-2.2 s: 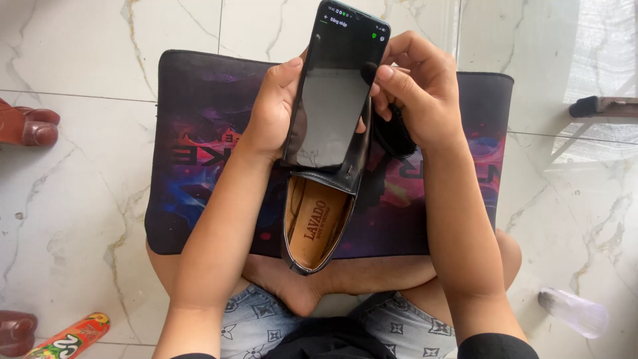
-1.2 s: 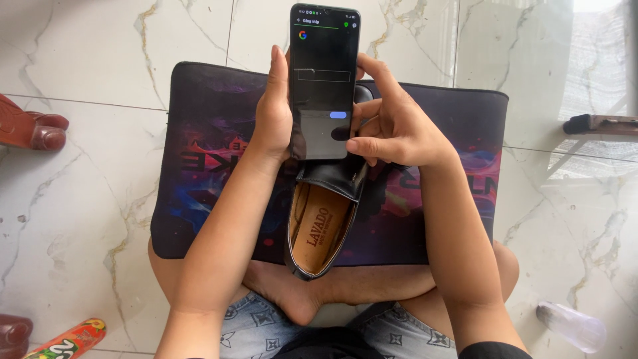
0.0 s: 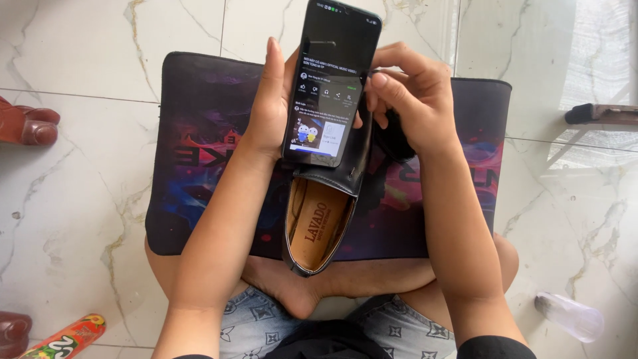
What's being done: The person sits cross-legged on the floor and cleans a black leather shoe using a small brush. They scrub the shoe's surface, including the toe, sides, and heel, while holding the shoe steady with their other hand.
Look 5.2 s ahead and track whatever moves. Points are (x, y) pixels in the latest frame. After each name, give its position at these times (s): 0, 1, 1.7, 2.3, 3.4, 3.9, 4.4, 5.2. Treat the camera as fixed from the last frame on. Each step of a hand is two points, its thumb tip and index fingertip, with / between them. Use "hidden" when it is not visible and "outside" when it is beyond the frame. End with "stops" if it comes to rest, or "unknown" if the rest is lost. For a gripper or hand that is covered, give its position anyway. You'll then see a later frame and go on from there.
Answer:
dark blue smartphone: (331, 84) (339, 89) (335, 89) (280, 60) (203, 120) (203, 122) (209, 124) (202, 138)
black leather shoe: (330, 179) (330, 179) (330, 179) (330, 179) (330, 179) (330, 179) (330, 179) (342, 164)
small black shoe brush: (394, 138) (394, 138) (394, 138) (394, 138) (394, 138) (394, 138) (402, 132) (392, 103)
left hand: (266, 46)/(343, 45) (286, 60)/(357, 59) (278, 53)/(351, 49) (230, 30)/(306, 31) (227, 125)/(193, 79) (227, 123)/(192, 90) (234, 124)/(192, 93) (333, 69)/(336, 81)
right hand: (372, 78)/(367, 67) (381, 71)/(382, 87) (398, 56)/(381, 78) (451, 23)/(417, 53) (425, 27)/(412, 50) (416, 35)/(409, 51) (383, 149)/(404, 103) (401, 79)/(380, 47)

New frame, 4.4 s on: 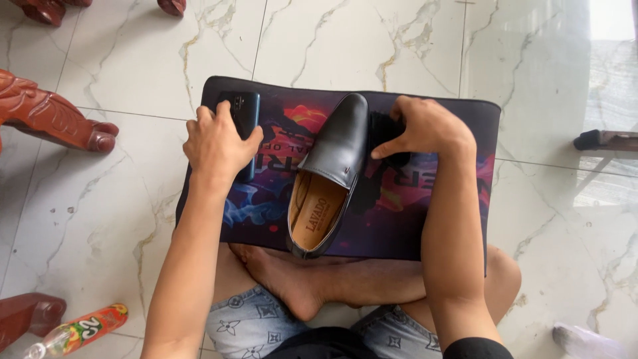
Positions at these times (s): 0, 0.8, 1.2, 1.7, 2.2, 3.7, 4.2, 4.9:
black leather shoe: (330, 175) (338, 161) (330, 150) (325, 139) (333, 152) (335, 155) stops
small black shoe brush: (387, 138) (369, 103) (368, 90) (340, 109) (358, 82) (357, 92) (372, 99) (346, 123)
left hand: (256, 133)/(226, 109) (335, 91)/(337, 100) (326, 79)/(339, 76) (315, 78)/(332, 59) (338, 80)/(338, 70) (337, 81)/(343, 77) (343, 84)/(346, 76) (347, 80)/(347, 76)
right hand: (375, 156)/(395, 122) (382, 95)/(369, 74) (373, 82)/(387, 60) (355, 126)/(350, 85) (364, 102)/(375, 62) (384, 84)/(369, 95) (397, 99)/(398, 76) (369, 118)/(362, 78)

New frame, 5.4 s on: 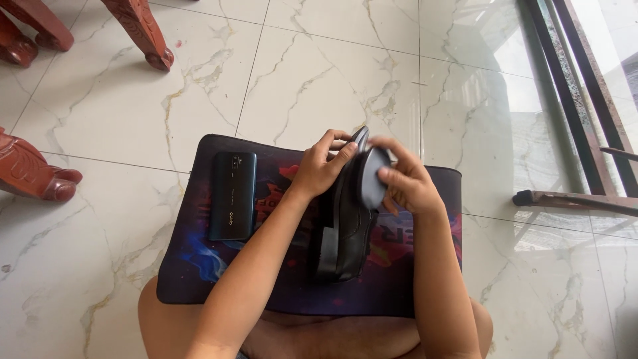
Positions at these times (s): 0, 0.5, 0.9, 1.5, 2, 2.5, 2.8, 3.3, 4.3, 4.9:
black leather shoe: (346, 211) (347, 210) (346, 209) (332, 197) (330, 200) (333, 207) (334, 206) (336, 204) (344, 206) (357, 202)
small black shoe brush: (373, 177) (376, 154) (376, 159) (358, 158) (368, 151) (375, 150) (378, 141) (378, 149) stops
left hand: (356, 146)/(352, 141) (359, 144)/(353, 141) (355, 146)/(351, 140) (324, 128)/(335, 127) (325, 136)/(336, 127) (350, 145)/(367, 139) (347, 146)/(366, 137) (349, 143)/(368, 131) (352, 153)/(361, 125) (367, 167)/(356, 117)
right hand: (385, 170)/(376, 140) (391, 150)/(387, 123) (390, 154)/(385, 127) (379, 150)/(370, 139) (381, 151)/(382, 137) (383, 149)/(384, 135) (393, 141)/(386, 136) (387, 148)/(385, 139) (391, 144)/(391, 125) (393, 144)/(384, 129)

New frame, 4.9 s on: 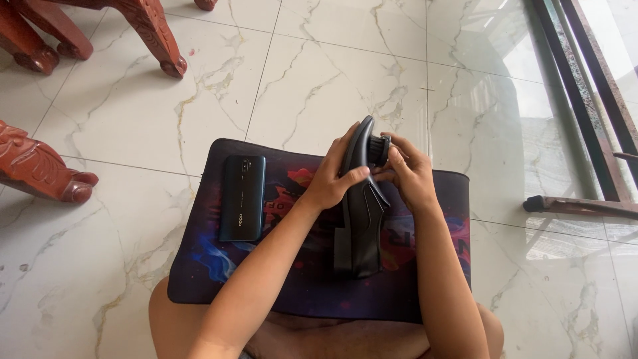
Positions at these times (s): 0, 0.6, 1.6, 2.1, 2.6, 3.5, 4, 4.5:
black leather shoe: (361, 204) (361, 207) (353, 201) (354, 204) (352, 206) (344, 183) (336, 175) (334, 174)
small black shoe brush: (379, 152) (384, 153) (392, 153) (390, 149) (396, 149) (382, 165) (378, 174) (368, 173)
left hand: (371, 170)/(360, 123) (373, 175)/(365, 122) (354, 168)/(357, 119) (359, 171)/(364, 122) (360, 174)/(367, 122) (344, 150)/(342, 116) (332, 146)/(325, 109) (323, 148)/(321, 104)
right hand: (396, 149)/(388, 135) (394, 156)/(390, 134) (399, 163)/(394, 131) (403, 146)/(398, 133) (406, 157)/(403, 126) (397, 174)/(384, 142) (399, 175)/(374, 153) (380, 177)/(371, 155)

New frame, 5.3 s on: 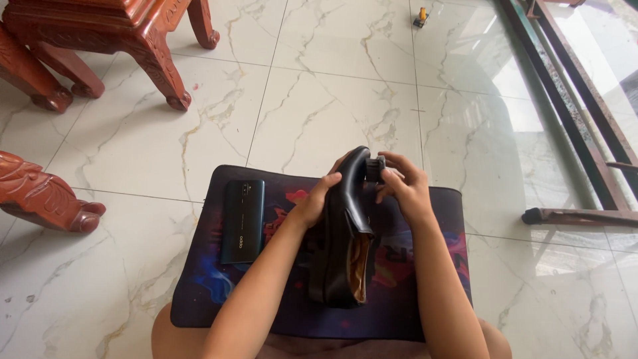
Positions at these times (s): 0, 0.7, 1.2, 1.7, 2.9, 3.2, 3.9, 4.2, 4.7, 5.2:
small black shoe brush: (375, 170) (365, 191) (364, 193) (364, 189) (385, 167) (376, 173) (380, 199) (378, 209) (378, 210) (377, 204)
left hand: (339, 176)/(356, 149) (340, 173)/(338, 140) (336, 172)/(336, 140) (343, 174)/(342, 143) (361, 189)/(365, 154) (365, 186)/(367, 156) (366, 179)/(360, 157) (363, 179)/(353, 155) stops
right hand: (387, 170)/(382, 155) (383, 189)/(364, 177) (383, 190)/(363, 179) (382, 190)/(368, 176) (395, 176)/(392, 149) (377, 195)/(388, 152) (378, 204)/(375, 157) (376, 216)/(370, 173) (376, 218)/(368, 172) (377, 212)/(372, 166)

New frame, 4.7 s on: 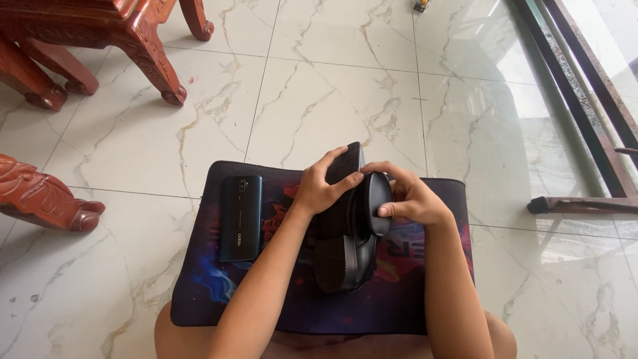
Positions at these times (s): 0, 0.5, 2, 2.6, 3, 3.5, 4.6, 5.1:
black leather shoe: (345, 221) (344, 221) (341, 227) (337, 223) (332, 226) stops
small black shoe brush: (376, 203) (375, 197) (376, 178) (371, 179) (378, 174) (370, 188) (370, 195) (370, 181)
left hand: (363, 176)/(348, 146) (362, 175)/(346, 146) (352, 188)/(361, 151) (351, 184)/(359, 146) (355, 190)/(366, 150) (348, 181)/(366, 156) (348, 179)/(361, 161) (345, 179)/(358, 160)
right hand: (374, 213)/(365, 165) (376, 206)/(369, 159) (382, 182)/(384, 144) (382, 185)/(380, 142) (383, 180)/(389, 138) (377, 193)/(376, 146) (374, 198)/(371, 152) (377, 183)/(379, 143)

